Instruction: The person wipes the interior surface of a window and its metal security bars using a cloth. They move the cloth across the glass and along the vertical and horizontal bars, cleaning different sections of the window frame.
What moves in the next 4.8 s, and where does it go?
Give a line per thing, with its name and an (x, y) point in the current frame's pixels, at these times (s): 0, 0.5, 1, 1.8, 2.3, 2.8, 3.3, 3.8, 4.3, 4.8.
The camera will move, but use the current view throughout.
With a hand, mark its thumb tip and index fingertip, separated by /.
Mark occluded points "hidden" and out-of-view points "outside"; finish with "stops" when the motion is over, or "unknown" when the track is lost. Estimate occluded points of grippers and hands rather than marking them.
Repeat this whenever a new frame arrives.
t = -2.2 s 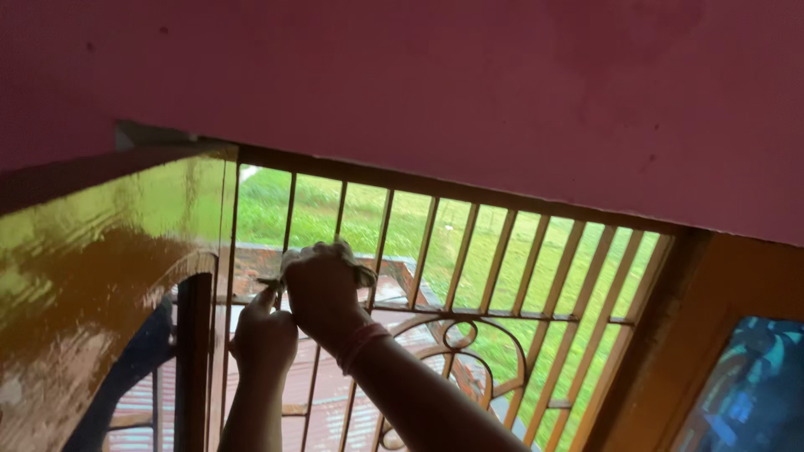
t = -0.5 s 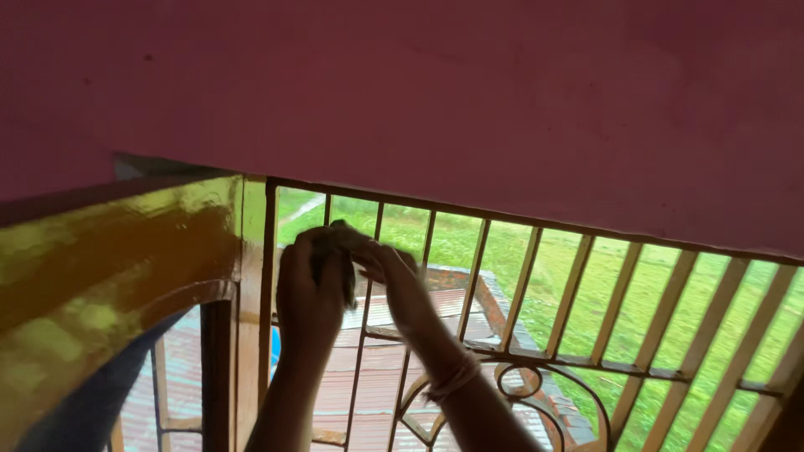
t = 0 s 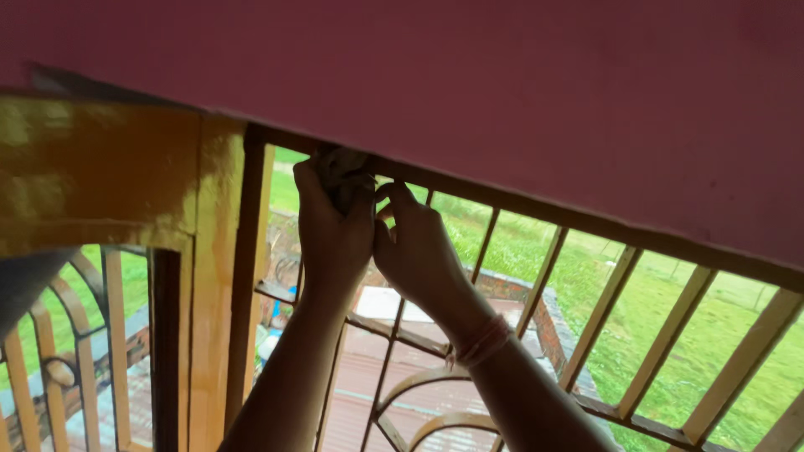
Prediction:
crumpled brownish cleaning cloth: (345, 176) (358, 189) (358, 195) (350, 208) (575, 300) hidden hidden hidden outside outside
left hand: (366, 184)/(344, 160) (374, 198)/(359, 175) (372, 201)/(359, 171) (365, 211)/(355, 184) (630, 326)/(581, 303) unknown
right hand: (382, 228)/(376, 200) (387, 230)/(380, 197) (387, 239)/(379, 200) (385, 257)/(371, 204) (651, 325)/(639, 317) unknown

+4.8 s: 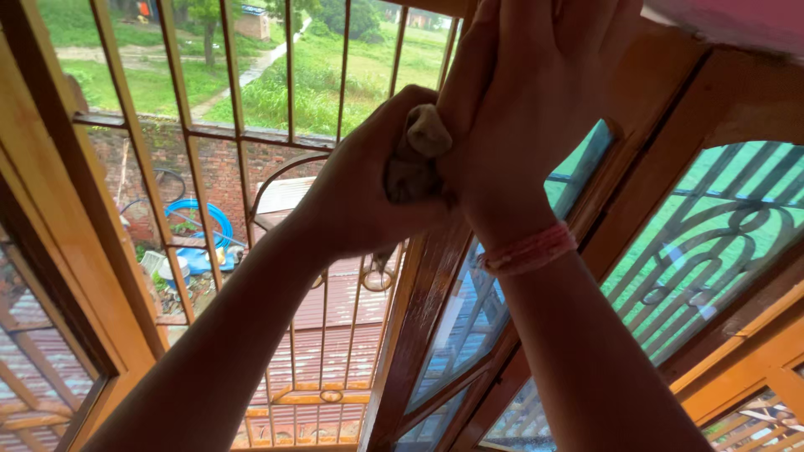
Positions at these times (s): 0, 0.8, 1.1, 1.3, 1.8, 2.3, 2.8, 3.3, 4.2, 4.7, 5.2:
crumpled brownish cleaning cloth: (415, 157) (410, 147) (400, 145) (383, 142) outside outside outside (113, 39) outside outside (101, 49)
wooden window shutter with glass panes: (462, 314) (551, 200) (556, 176) (561, 172) (556, 152) (556, 152) (556, 152) (556, 152) hidden hidden hidden
left hand: (454, 204)/(457, 119) (455, 183)/(435, 98) (458, 186)/(435, 99) (399, 211)/(404, 155) outside outside outside (134, 45)/(98, 30) (110, 5)/outside outside (108, 65)/(85, 37)
right hand: (500, 15)/outside (468, 3)/outside outside outside (305, 52)/(325, 35) (300, 70)/(328, 29) (269, 29)/outside outside (179, 15)/outside (176, 8)/outside (169, 3)/outside

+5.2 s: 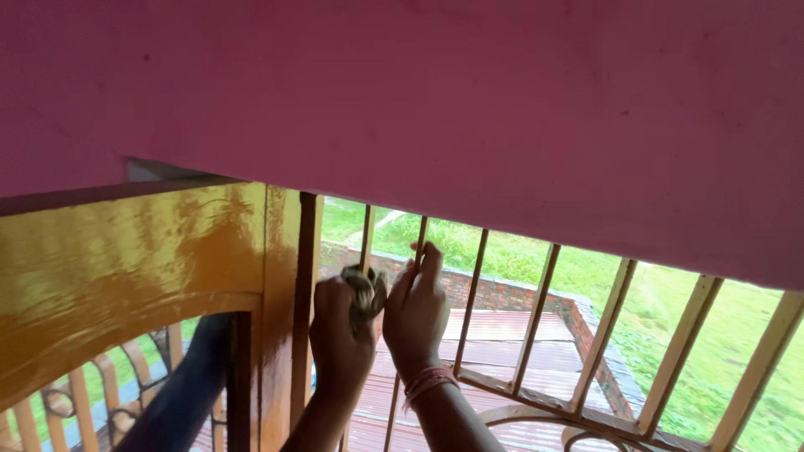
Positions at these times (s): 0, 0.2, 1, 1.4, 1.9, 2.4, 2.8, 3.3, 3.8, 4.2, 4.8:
crumpled brownish cleaning cloth: (362, 295) (363, 313) (334, 305) (322, 316) (339, 315) (332, 311) (334, 223) (320, 263) (322, 250) (322, 269) (361, 375)
left hand: (362, 304)/(355, 289) (362, 325)/(360, 306) (337, 328)/(345, 327) (333, 336)/(336, 340) (336, 341)/(341, 343) (331, 342)/(333, 344) (327, 265)/(333, 237) (311, 299)/(315, 285) (318, 298)/(316, 292) (330, 313)/(326, 308) (346, 372)/(335, 334)
right hand: (416, 260)/(417, 245) (414, 261)/(416, 245) (414, 264)/(415, 246) (412, 262)/(418, 242) (413, 262)/(422, 241) (413, 259)/(423, 238) (413, 266)/(416, 248) (410, 266)/(415, 246) (412, 266)/(415, 247) (408, 264)/(414, 244) (419, 332)/(439, 307)

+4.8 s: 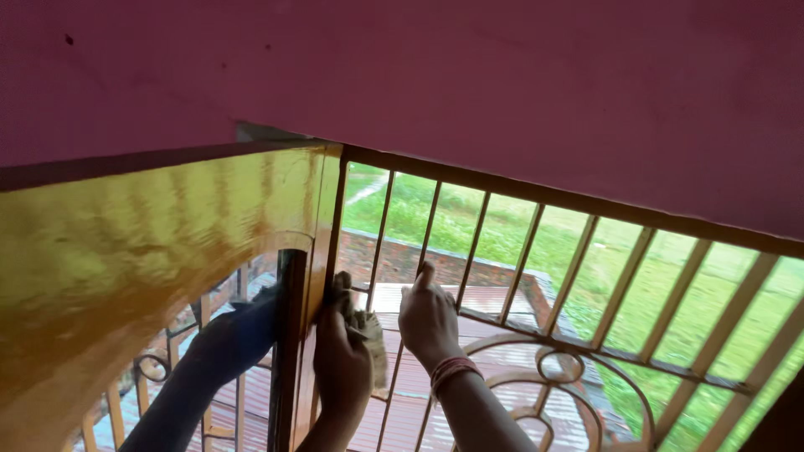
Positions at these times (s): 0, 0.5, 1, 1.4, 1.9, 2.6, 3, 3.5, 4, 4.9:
crumpled brownish cleaning cloth: (362, 329) (356, 321) (365, 301) (366, 299) (365, 294) (365, 302) (362, 298) (359, 299) (360, 316) (376, 323)
left hand: (348, 327)/(338, 294) (371, 332)/(367, 308) (356, 287)/(354, 279) (355, 300)/(349, 288) (362, 295)/(355, 288) (371, 310)/(381, 320) (349, 307)/(353, 302) (354, 308)/(357, 301) (355, 326)/(353, 302) (374, 329)/(369, 325)
right hand: (410, 291)/(426, 270) (420, 321)/(431, 287) (421, 328)/(435, 287) (419, 331)/(434, 285) (416, 331)/(431, 287) (413, 328)/(428, 284) (414, 326)/(428, 283) (411, 328)/(428, 283) (406, 335)/(425, 288) (408, 341)/(426, 293)

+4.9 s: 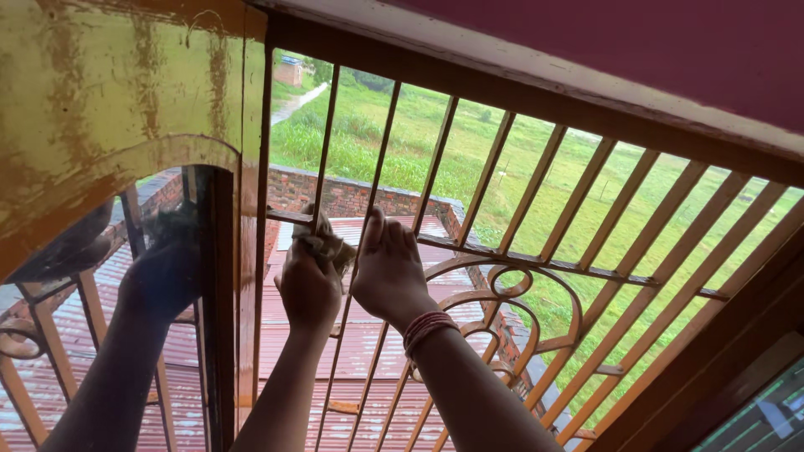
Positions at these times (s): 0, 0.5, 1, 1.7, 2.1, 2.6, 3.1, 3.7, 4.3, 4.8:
crumpled brownish cleaning cloth: (324, 244) (289, 288) (268, 260) (265, 261) (256, 244) (256, 275) (256, 299) (254, 303) (252, 278) (278, 353)
left hand: (323, 251)/(316, 246) (294, 292)/(282, 283) (270, 281)/(269, 266) (240, 284)/(250, 272) (238, 293)/(249, 275) (239, 300)/(249, 280) (232, 316)/(249, 289) (229, 329)/(246, 298) (230, 329)/(246, 302) (220, 339)/(243, 308)
right hand: (366, 259)/(383, 206) (362, 270)/(373, 231) (271, 287)/(272, 261) (246, 284)/(263, 249) (242, 262)/(260, 229) (231, 290)/(245, 267) (231, 317)/(253, 287) (232, 311)/(249, 277) (244, 294)/(251, 259) (278, 349)/(266, 334)

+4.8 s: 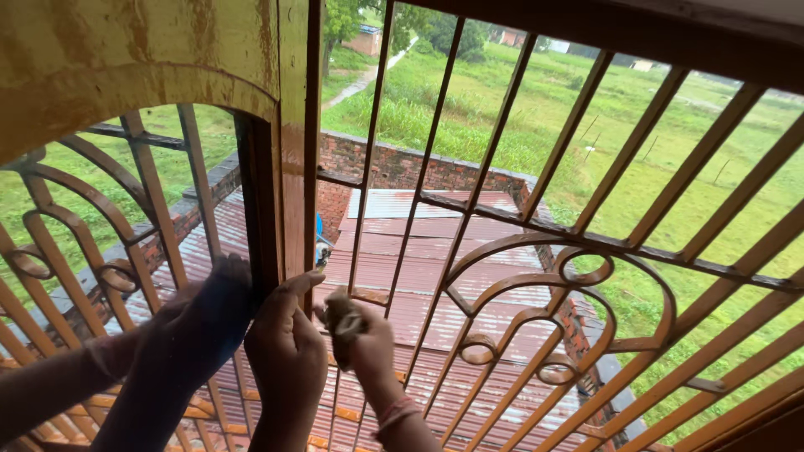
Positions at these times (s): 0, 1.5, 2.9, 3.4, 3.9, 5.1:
crumpled brownish cleaning cloth: (344, 324) (311, 290) (310, 318) (302, 308) (302, 315) (310, 317)
left hand: (291, 302)/(314, 274) (339, 298)/(331, 281) (332, 347)/(330, 344) (319, 337)/(322, 332) (326, 331)/(329, 321) (340, 320)/(337, 295)
right hand: (344, 321)/(333, 304) (376, 287)/(382, 280) (376, 295)/(387, 280) stops

